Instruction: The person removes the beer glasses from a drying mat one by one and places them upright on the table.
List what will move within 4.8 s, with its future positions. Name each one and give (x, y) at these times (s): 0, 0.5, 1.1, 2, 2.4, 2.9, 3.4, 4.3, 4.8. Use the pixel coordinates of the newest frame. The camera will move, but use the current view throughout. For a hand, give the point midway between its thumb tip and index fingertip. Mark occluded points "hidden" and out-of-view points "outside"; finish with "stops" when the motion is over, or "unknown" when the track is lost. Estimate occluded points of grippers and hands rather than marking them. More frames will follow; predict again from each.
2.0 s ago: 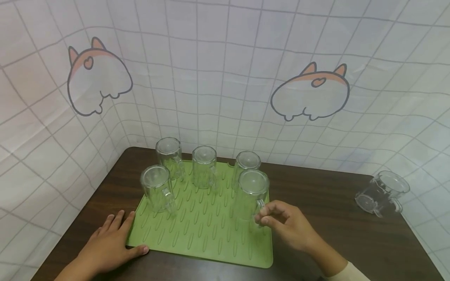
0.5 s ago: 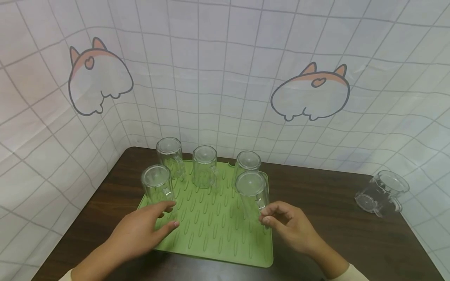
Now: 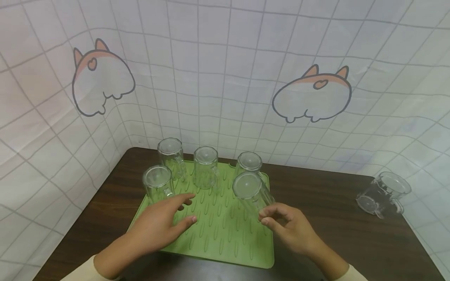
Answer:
clear glass beer mug: (253, 197) (252, 196) (251, 196) (247, 200) (246, 200) (247, 194) (246, 188) (249, 183) (249, 184)
left hand: (197, 203) (217, 197) (229, 192) (241, 190) (241, 192) (239, 190) (233, 185) (231, 183) (230, 188)
right hand: (260, 216) (257, 218) (256, 219) (252, 222) (252, 221) (256, 213) (265, 206) stops

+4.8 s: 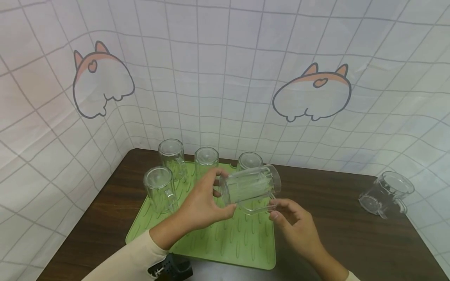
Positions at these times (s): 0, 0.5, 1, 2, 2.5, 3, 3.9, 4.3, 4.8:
clear glass beer mug: (250, 185) (253, 188) (252, 190) (252, 193) (251, 195) (252, 195) (267, 192) (274, 191) (287, 188)
left hand: (231, 189) (233, 196) (234, 200) (239, 205) (239, 206) (241, 203) (229, 209) (219, 217) (206, 223)
right hand: (269, 206) (270, 205) (268, 207) (258, 214) (255, 217) (256, 220) (270, 221) (278, 220) (290, 216)

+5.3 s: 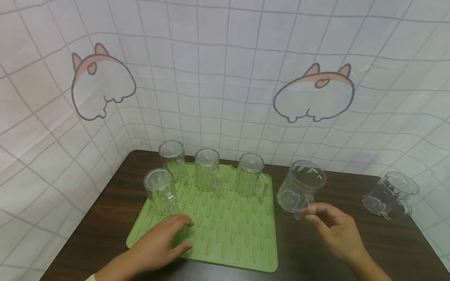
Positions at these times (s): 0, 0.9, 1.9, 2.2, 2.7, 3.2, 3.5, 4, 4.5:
clear glass beer mug: (301, 187) (317, 184) (342, 182) (347, 182) (356, 184) (361, 186) (363, 188) (364, 190) (364, 191)
left hand: (195, 230) (171, 234) (157, 225) unknown
right hand: (303, 212) (318, 207) (341, 201) (348, 201) (354, 201) (360, 203) (362, 205) stops

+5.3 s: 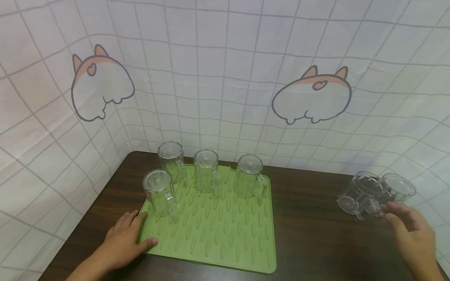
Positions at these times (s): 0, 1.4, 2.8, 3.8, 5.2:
right hand: (379, 204) (278, 193) (205, 192) (177, 201) (176, 211)

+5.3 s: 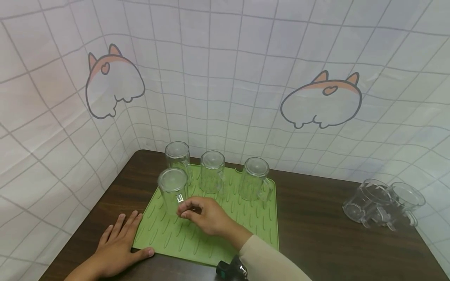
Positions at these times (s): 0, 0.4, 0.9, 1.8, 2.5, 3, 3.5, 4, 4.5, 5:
clear glass beer mug: (174, 193) (180, 196) (195, 200) (226, 199) (249, 201) (254, 204) stops
right hand: (182, 210) (189, 215) (205, 220) (232, 222) (255, 225) (260, 226) stops

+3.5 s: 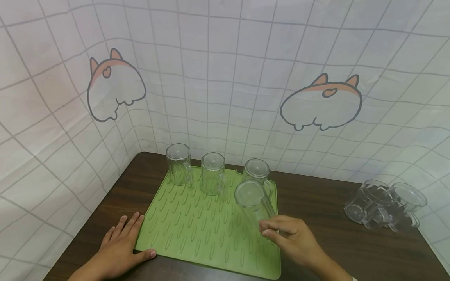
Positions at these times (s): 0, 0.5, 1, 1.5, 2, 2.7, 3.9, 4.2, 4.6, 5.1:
left hand: (153, 228) (154, 228) (163, 224) (179, 212) (192, 208) (212, 203) (235, 201) (238, 200) stops
right hand: (260, 227) (261, 228) (261, 228) (261, 230) (259, 231) (258, 231) (255, 234) (255, 234) stops

